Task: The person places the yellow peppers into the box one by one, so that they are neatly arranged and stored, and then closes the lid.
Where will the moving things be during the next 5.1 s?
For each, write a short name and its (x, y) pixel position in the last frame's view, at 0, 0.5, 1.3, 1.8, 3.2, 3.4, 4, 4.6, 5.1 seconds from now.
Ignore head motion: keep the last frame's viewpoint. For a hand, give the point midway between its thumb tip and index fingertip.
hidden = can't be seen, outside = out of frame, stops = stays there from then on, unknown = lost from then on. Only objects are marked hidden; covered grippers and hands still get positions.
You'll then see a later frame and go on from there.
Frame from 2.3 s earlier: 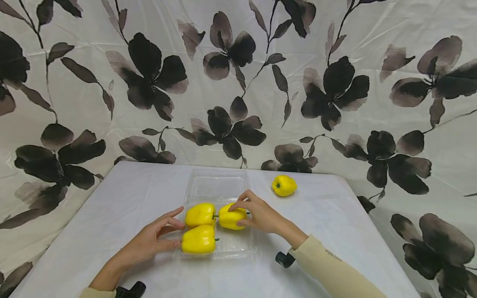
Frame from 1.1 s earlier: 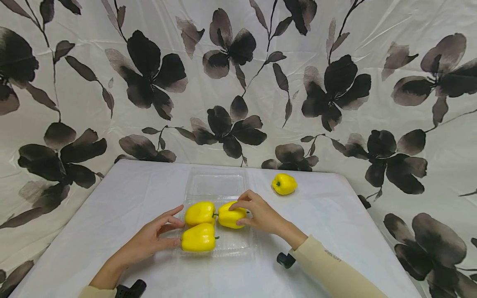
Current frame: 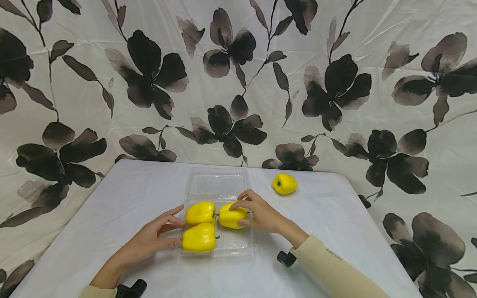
right hand: (228, 216) (228, 216) (239, 206) (252, 189) (272, 178) (273, 179) (274, 184) (278, 185) (273, 185)

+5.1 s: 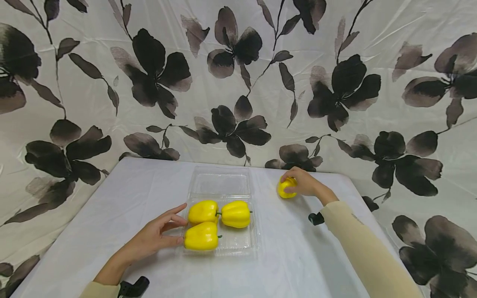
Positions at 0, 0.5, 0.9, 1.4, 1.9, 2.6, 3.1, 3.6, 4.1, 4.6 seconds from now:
yellow bell pepper: (288, 188) (288, 186) (287, 187) (286, 186) (285, 186) (284, 185) (279, 186) (272, 190) (266, 194) (262, 197)
right hand: (276, 186) (276, 182) (277, 183) (276, 185) (277, 186) (277, 185) (272, 187) (266, 192) (261, 196) (257, 199)

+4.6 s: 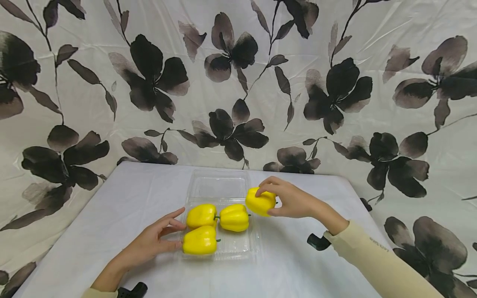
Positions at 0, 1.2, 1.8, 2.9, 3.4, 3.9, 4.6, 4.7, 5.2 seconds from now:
yellow bell pepper: (261, 201) (249, 216) (242, 225) (237, 235) stops
right hand: (256, 204) (245, 218) (239, 227) (234, 237) (232, 239) stops

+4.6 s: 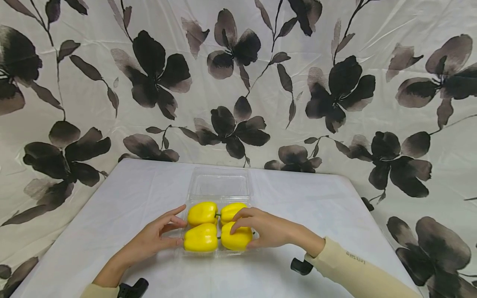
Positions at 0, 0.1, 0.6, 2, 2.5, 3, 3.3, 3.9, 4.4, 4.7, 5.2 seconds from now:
right hand: (233, 239) (233, 240) (233, 241) (231, 241) (231, 242) (231, 240) (231, 241) (231, 242) (230, 240) (232, 239) (233, 221)

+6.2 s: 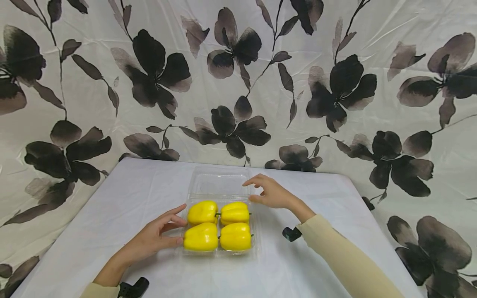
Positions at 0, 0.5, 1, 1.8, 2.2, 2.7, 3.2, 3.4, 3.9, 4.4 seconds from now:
clear plastic hinged box lid: (220, 183) (220, 183) (220, 183) (220, 183) (220, 180) (220, 176) (220, 172) stops
right hand: (239, 191) (241, 183) (242, 180) (241, 182) (242, 180) (243, 177) (244, 174) stops

